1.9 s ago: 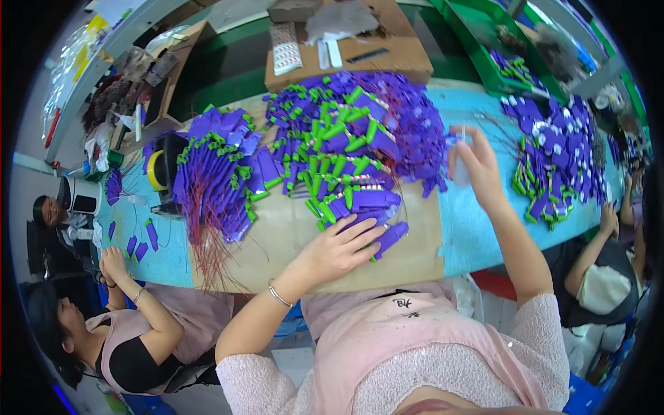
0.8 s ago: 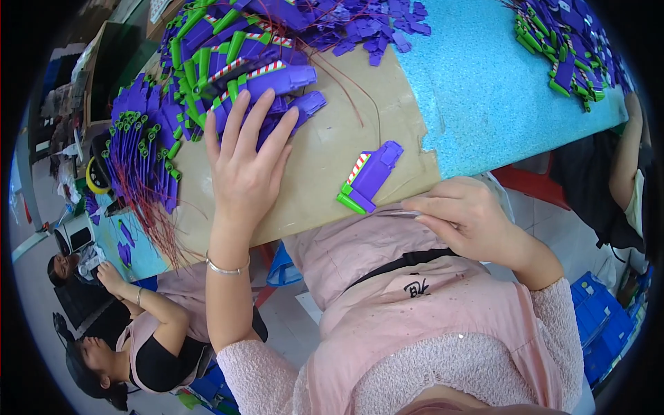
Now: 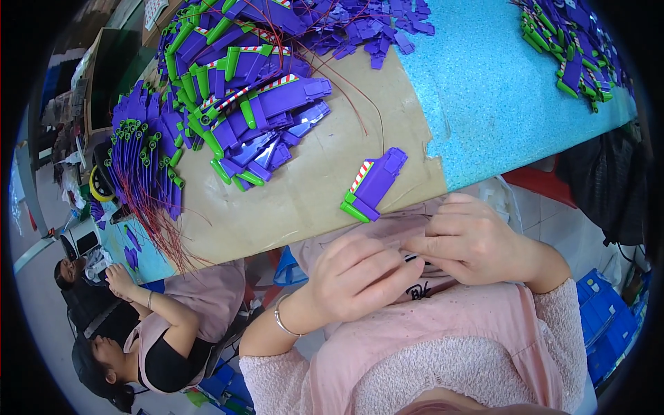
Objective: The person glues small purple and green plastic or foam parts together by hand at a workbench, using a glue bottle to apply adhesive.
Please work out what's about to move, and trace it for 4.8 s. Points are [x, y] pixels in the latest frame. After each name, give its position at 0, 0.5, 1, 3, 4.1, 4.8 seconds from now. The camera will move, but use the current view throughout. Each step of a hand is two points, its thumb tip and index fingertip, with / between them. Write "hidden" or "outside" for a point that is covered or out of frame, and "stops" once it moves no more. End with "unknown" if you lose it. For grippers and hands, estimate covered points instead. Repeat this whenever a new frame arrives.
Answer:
small white glue bottle: hidden [508, 139] [510, 123] [483, 162] [485, 141] [478, 154]
purple and green toy wing: [375, 184] [375, 184] [373, 181] [367, 165] [403, 157] [403, 157]
left hand: [396, 279]/[412, 264] [360, 226]/[360, 202] [372, 204]/[359, 165] [355, 195]/[358, 157] [337, 181]/[327, 142] [347, 184]/[344, 147]
right hand: [428, 257]/[413, 246] [496, 157]/[489, 146] [498, 134]/[504, 113] [455, 159]/[462, 148] [471, 128]/[471, 124] [448, 146]/[453, 135]

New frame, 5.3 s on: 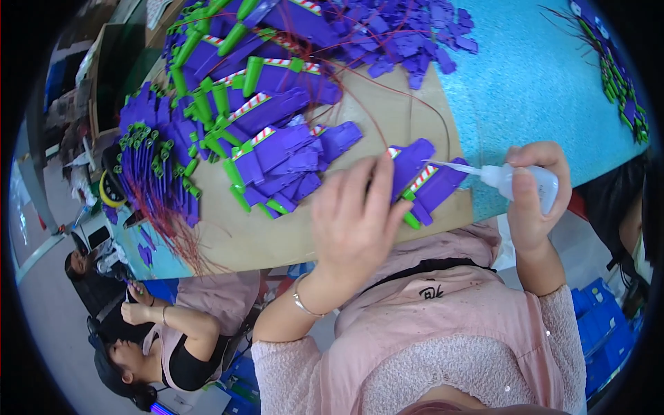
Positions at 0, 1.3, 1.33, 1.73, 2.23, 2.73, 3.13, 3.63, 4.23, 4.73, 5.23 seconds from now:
small white glue bottle: [526, 186] [502, 202] [503, 202] [513, 195] [517, 190] [508, 205] [507, 207] [526, 202] [527, 194] [510, 218] [515, 215]
purple and green toy wing: hidden [374, 195] [375, 194] [374, 194] [416, 185] [416, 185] [416, 185] [416, 185] hidden hidden hidden
purple and green toy wing: hidden [276, 166] [276, 166] [276, 166] [279, 165] [378, 199] [382, 198] [394, 194] [430, 194] stops
purple and green toy wing: hidden hidden hidden hidden hidden hidden hidden hidden [294, 199] [383, 206] [381, 204]
left hand: [392, 201]/[383, 164] [365, 214]/[368, 183] [365, 213]/[368, 183] [371, 209]/[372, 180] [276, 180]/[260, 173] [369, 217]/[369, 179] [367, 217]/[372, 181] [385, 213]/[388, 179] [302, 209]/[277, 190] [380, 219]/[377, 182] [381, 217]/[386, 189]
right hand: [506, 172]/[511, 160] [470, 193]/[479, 181] [471, 193]/[480, 181] [483, 186]/[492, 173] [499, 177]/[502, 166] [483, 194]/[489, 182] [476, 198]/[485, 185] [499, 192]/[507, 179] [502, 182]/[511, 167] [479, 213]/[488, 197] [480, 209]/[491, 194]

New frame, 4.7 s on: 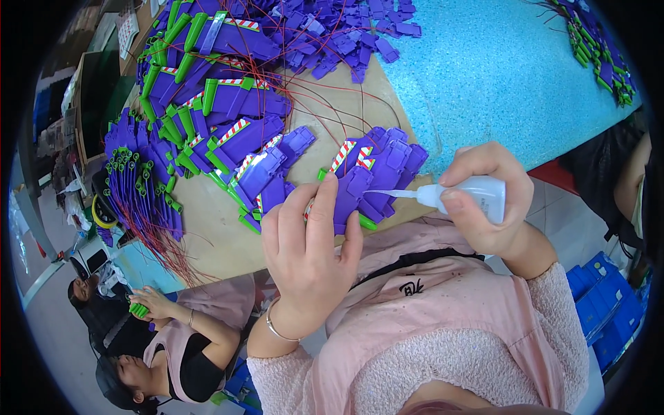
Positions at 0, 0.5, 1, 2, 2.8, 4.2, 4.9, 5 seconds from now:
small white glue bottle: [471, 198] [475, 193] [498, 166] [463, 167] [464, 164] [455, 176] [497, 159] [498, 157]
purple and green toy wing: [343, 202] [340, 201] [356, 151] [356, 151] [356, 151] [356, 151] hidden hidden
purple and green toy wing: [257, 178] [257, 178] [257, 178] [325, 187] [325, 186] [358, 170] hidden hidden
purple and green toy wing: hidden hidden hidden hidden hidden [323, 193] [363, 177] [364, 181]
left hand: [343, 215]/[330, 179] [342, 213]/[339, 184] [350, 200]/[329, 165] [325, 211]/[307, 175] [316, 209]/[313, 178] [317, 217]/[309, 175] [362, 204]/[353, 162] [355, 210]/[338, 172]
right hand: [436, 197]/[443, 179] [434, 193]/[444, 175] [479, 150]/[480, 140] [430, 159]/[437, 147] [426, 158]/[437, 141] [417, 174]/[426, 161] [469, 148]/[473, 135] [475, 141]/[477, 128]

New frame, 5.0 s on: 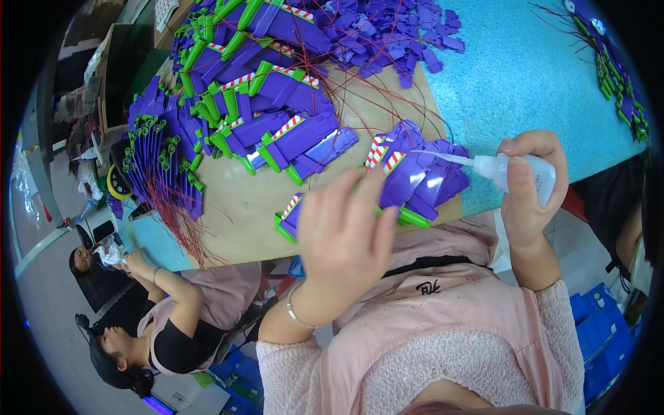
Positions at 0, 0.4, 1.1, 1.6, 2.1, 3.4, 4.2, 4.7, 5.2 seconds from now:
small white glue bottle: [524, 175] [512, 176] [500, 195] [523, 185] [523, 170] [476, 169] [490, 162] [474, 172] [482, 169]
purple and green toy wing: [295, 216] [311, 213] [368, 194] [382, 182] [418, 194] stops
purple and green toy wing: hidden [324, 153] [324, 153] [324, 153] [326, 151] [357, 170] [386, 163] stops
purple and green toy wing: [299, 139] [299, 139] [299, 139] [299, 139] [299, 139] [299, 139] [314, 155] [354, 178] [358, 174]
left hand: [385, 208]/[377, 169] [321, 225]/[296, 199] [358, 212]/[345, 169] [365, 203]/[359, 162] [325, 178]/[312, 143] [342, 193]/[342, 159] [316, 172]/[294, 148] [355, 198]/[339, 159] [348, 197]/[344, 159]
right hand: [506, 158]/[508, 146] [490, 162]/[497, 152] [466, 188]/[475, 173] [489, 182]/[498, 165] [502, 155]/[508, 143] [441, 161]/[454, 146] [459, 151]/[471, 138] [440, 162]/[452, 151] unknown

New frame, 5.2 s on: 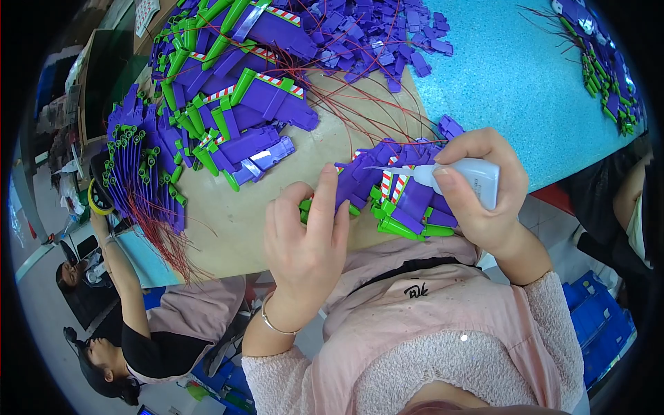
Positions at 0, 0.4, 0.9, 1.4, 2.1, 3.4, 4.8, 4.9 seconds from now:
small white glue bottle: [476, 174] [482, 171] [483, 171] [473, 165] [464, 175] [485, 158] [465, 186] [473, 179]
purple and green toy wing: [348, 184] [352, 179] [360, 174] stops
purple and green toy wing: [275, 101] [275, 101] [277, 103] [327, 187] [338, 178] [334, 157] stops
purple and green toy wing: hidden hidden hidden hidden hidden hidden [335, 193] [319, 190]
left hand: [335, 207]/[331, 168] [338, 199]/[330, 164] [276, 118]/[282, 98] [323, 206]/[314, 168] [328, 200]/[330, 164] [307, 202]/[303, 189] [327, 217]/[321, 173] [307, 211]/[294, 171]

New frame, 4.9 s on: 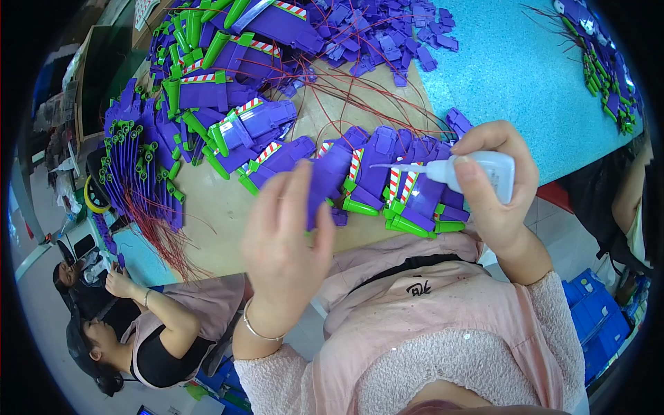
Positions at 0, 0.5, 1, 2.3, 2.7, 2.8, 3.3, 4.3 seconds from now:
small white glue bottle: [480, 174] [495, 172] [472, 179] [497, 168] [479, 194] [483, 187] [504, 181] [502, 177]
purple and green toy wing: [324, 184] [347, 188] [348, 187] [382, 180] [382, 180] [382, 180] hidden hidden
purple and green toy wing: hidden hidden hidden [314, 204] [350, 195] [353, 195] [369, 185] [388, 178]
purple and green toy wing: [277, 166] [277, 166] [277, 166] [277, 166] [277, 166] [277, 166] [277, 166] [345, 204]
left hand: [310, 206]/[298, 164] [338, 215]/[334, 171] [339, 214]/[333, 169] [311, 221]/[294, 185] [343, 214]/[335, 174] [343, 214]/[335, 173] [348, 205]/[350, 169] [340, 223]/[325, 180]
right hand: [449, 166]/[458, 150] [472, 155]/[478, 144] [437, 175]/[449, 159] [473, 154]/[479, 141] [447, 186]/[457, 170] [446, 183]/[458, 168] [464, 177]/[475, 159] [475, 167]/[484, 150]

